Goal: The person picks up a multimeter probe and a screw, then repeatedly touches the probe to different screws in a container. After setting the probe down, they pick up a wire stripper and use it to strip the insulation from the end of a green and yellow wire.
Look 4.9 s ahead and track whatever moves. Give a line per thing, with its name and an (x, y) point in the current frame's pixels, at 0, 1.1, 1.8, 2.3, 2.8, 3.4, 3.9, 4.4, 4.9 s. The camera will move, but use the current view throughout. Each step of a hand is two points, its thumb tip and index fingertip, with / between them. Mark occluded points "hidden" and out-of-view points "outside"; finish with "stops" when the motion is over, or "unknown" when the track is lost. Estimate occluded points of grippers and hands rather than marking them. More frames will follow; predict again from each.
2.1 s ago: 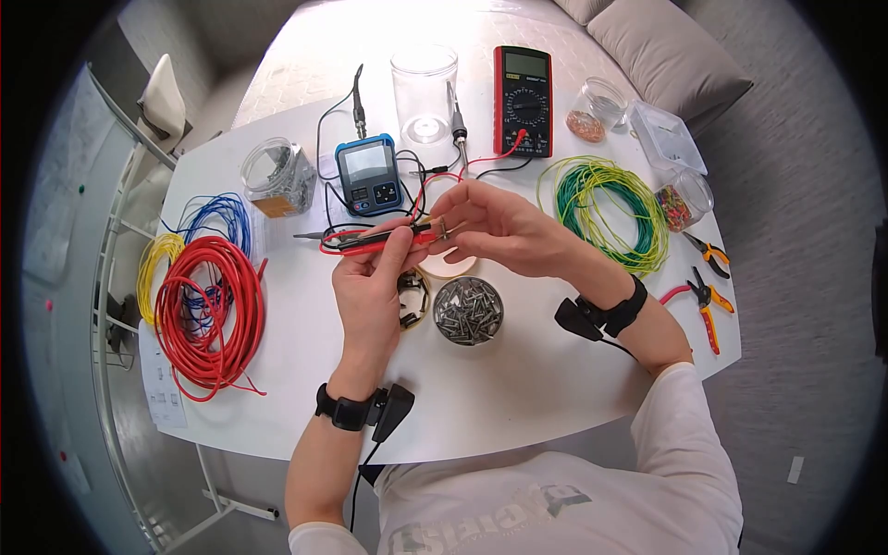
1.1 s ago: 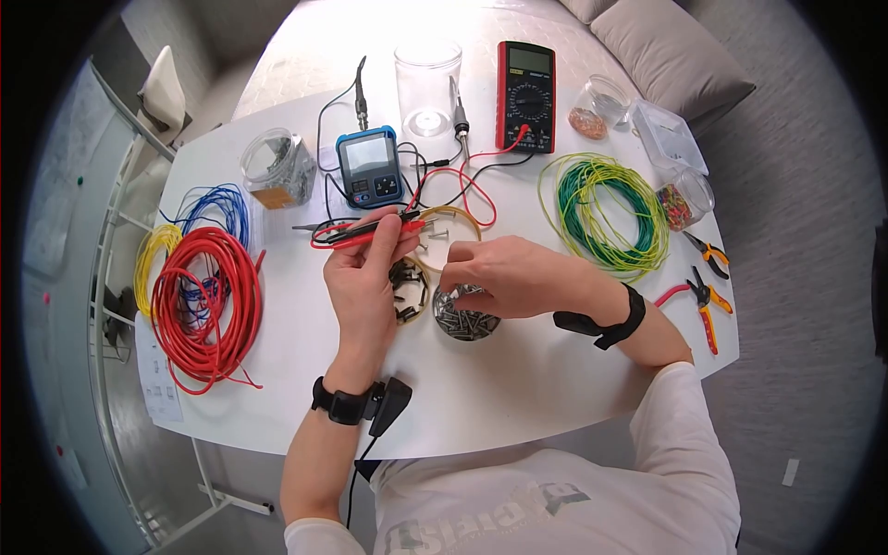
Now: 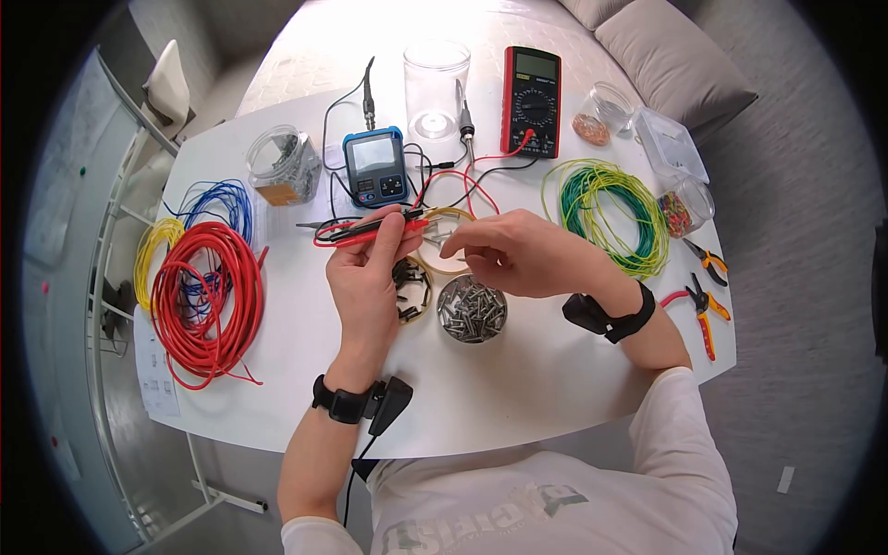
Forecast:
silver screw: (444, 255) (453, 225) (443, 243) hidden hidden hidden hidden hidden hidden
silver screw: hidden hidden hidden hidden hidden (449, 256) (453, 223) (453, 223) (456, 242)
left hand: (393, 218)/(398, 207) (411, 224)/(417, 211) (399, 221)/(404, 210) (400, 221)/(405, 210) (399, 220)/(404, 209) (391, 218)/(395, 206) (409, 224)/(415, 211) (406, 224)/(413, 212) (398, 221)/(403, 210)
right hand: (480, 265)/(461, 256) (468, 234)/(443, 213) (472, 277)/(463, 262) (476, 324)/(470, 306) (469, 324)/(466, 314) (469, 263)/(455, 260) (476, 236)/(436, 213) (474, 233)/(438, 210) (470, 244)/(456, 225)

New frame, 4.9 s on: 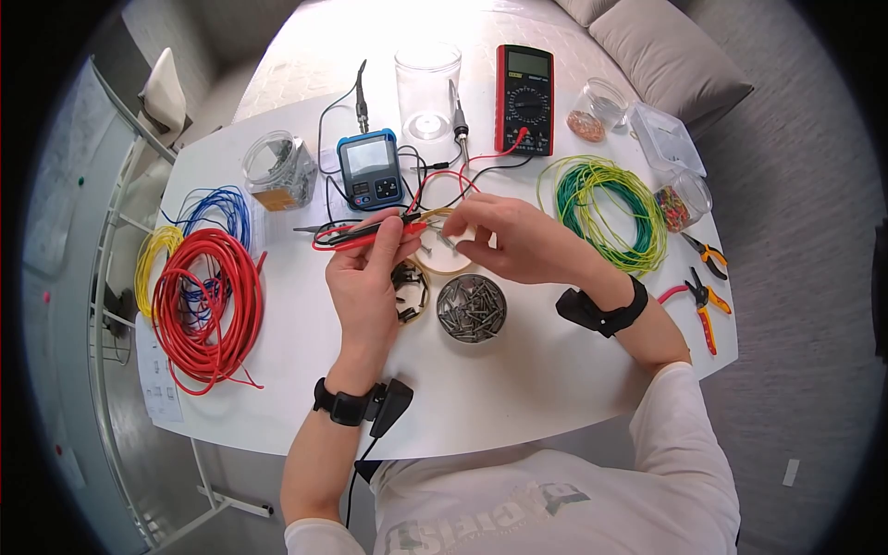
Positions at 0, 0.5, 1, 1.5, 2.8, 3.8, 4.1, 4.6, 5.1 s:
red and black test probes: (369, 233) (370, 233) (376, 233) (388, 235) (368, 233) (369, 233) (366, 233) (377, 234) (376, 233)
left hand: (392, 223)/(397, 212) (392, 223)/(397, 212) (401, 227)/(407, 214) (412, 229)/(418, 217) (390, 222)/(395, 212) (390, 223)/(396, 212) (387, 222)/(393, 210) (401, 226)/(407, 215) (400, 226)/(407, 215)
right hand: (465, 243)/(451, 226) (474, 307)/(469, 295) (459, 221)/(446, 226) (470, 223)/(436, 225) (469, 298)/(472, 285) (463, 295)/(470, 286) (455, 230)/(454, 235) (458, 230)/(433, 211) (458, 230)/(431, 211)

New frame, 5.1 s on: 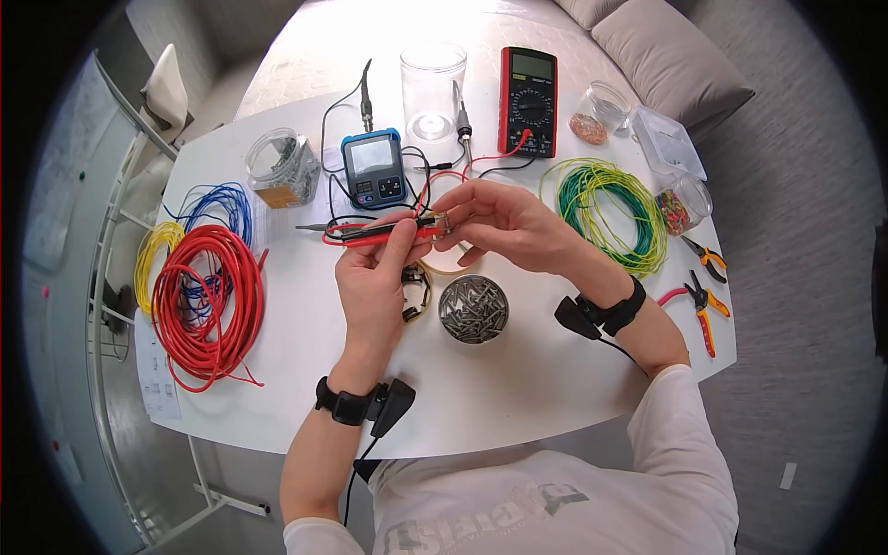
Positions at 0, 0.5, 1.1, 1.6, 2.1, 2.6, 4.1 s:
silver screw: hidden hidden hidden (438, 261) (451, 230) (450, 228) hidden
right hand: (462, 230)/(435, 211) (463, 218)/(444, 199) (476, 327)/(474, 319) (461, 264)/(450, 262) (462, 236)/(437, 222) (461, 236)/(435, 218) (473, 313)/(469, 303)

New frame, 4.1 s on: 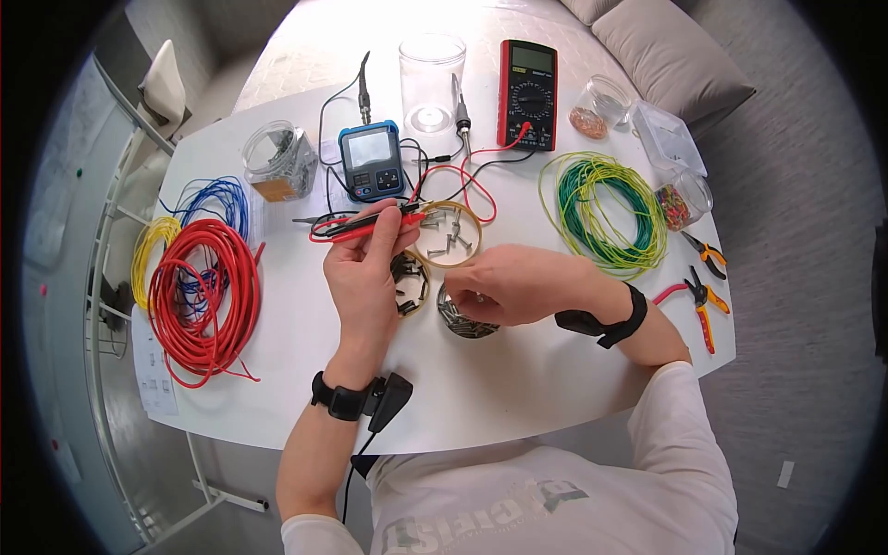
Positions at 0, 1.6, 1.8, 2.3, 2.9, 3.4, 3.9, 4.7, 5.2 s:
silver screw: hidden hidden hidden hidden (443, 253) (449, 219) (448, 217) hidden hidden
left hand: (390, 213)/(395, 202) (402, 216)/(407, 205) (400, 214)/(405, 204) (388, 212)/(392, 201) (387, 211)/(392, 201) (406, 217)/(413, 206) (405, 217)/(412, 207) (389, 213)/(395, 202) (394, 214)/(400, 203)
right hand: (472, 306)/(467, 296) (461, 226)/(432, 207) (463, 225)/(434, 201) (466, 299)/(465, 288) (466, 266)/(456, 258) (467, 227)/(436, 207) (464, 227)/(433, 206) (467, 299)/(458, 287) (466, 320)/(465, 307)

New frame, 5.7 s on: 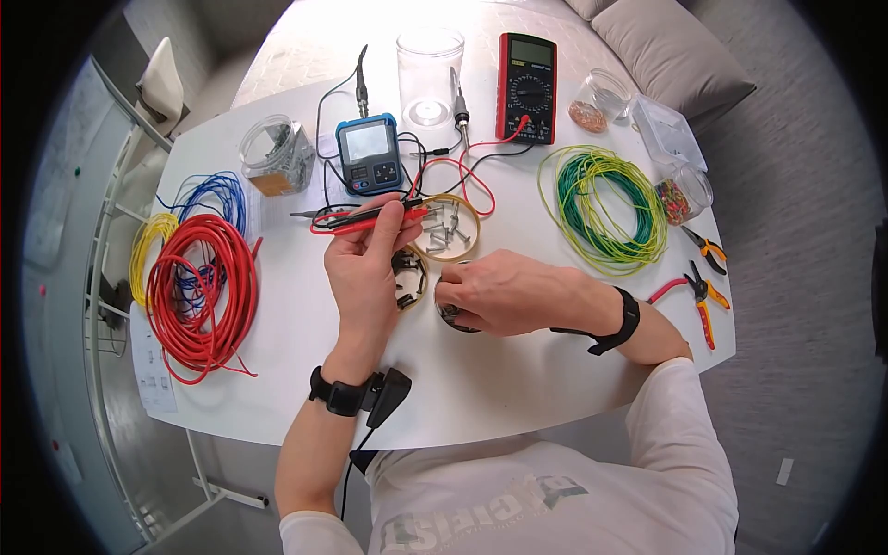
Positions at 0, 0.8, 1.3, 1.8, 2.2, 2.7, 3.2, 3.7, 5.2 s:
red and black test probes: (369, 216) (369, 217) (366, 217) (355, 216) (351, 216) (344, 214) (346, 214) (344, 214) (367, 215)
left hand: (392, 206)/(397, 196) (392, 206)/(397, 196) (387, 204)/(393, 194) (376, 202)/(385, 193) (370, 201)/(380, 191) (364, 196)/(371, 188) (365, 197)/(372, 187) (366, 196)/(373, 188) (388, 204)/(396, 194)
right hand: (463, 313)/(464, 298) (472, 306)/(469, 299) (461, 294)/(462, 282) (465, 275)/(465, 273) (448, 323)/(443, 307) (460, 380)/(449, 372) (463, 382)/(451, 370) (465, 411)/(457, 403) (470, 173)/(452, 172)

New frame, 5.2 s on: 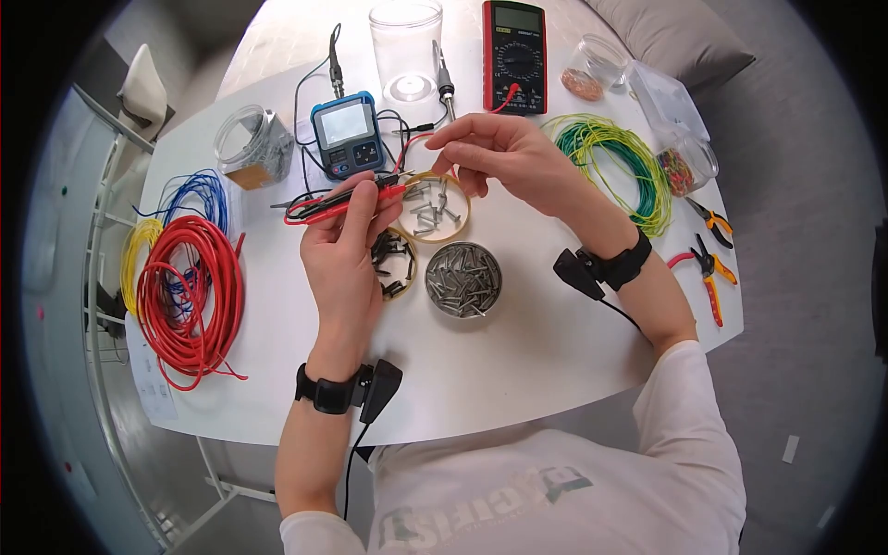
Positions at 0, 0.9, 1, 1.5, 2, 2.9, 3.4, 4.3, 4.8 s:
red and black test probes: (343, 201) (359, 201) (356, 200) (355, 199) (350, 201) (340, 203) (342, 203) (362, 205) (363, 204)
right hand: (453, 146)/(433, 148) (443, 167)/(416, 170) (444, 167)/(416, 169) (441, 176)/(410, 168) (442, 178)/(410, 168) (449, 188)/(435, 178) (475, 272)/(477, 270) (457, 201)/(418, 184) (458, 203)/(417, 182)

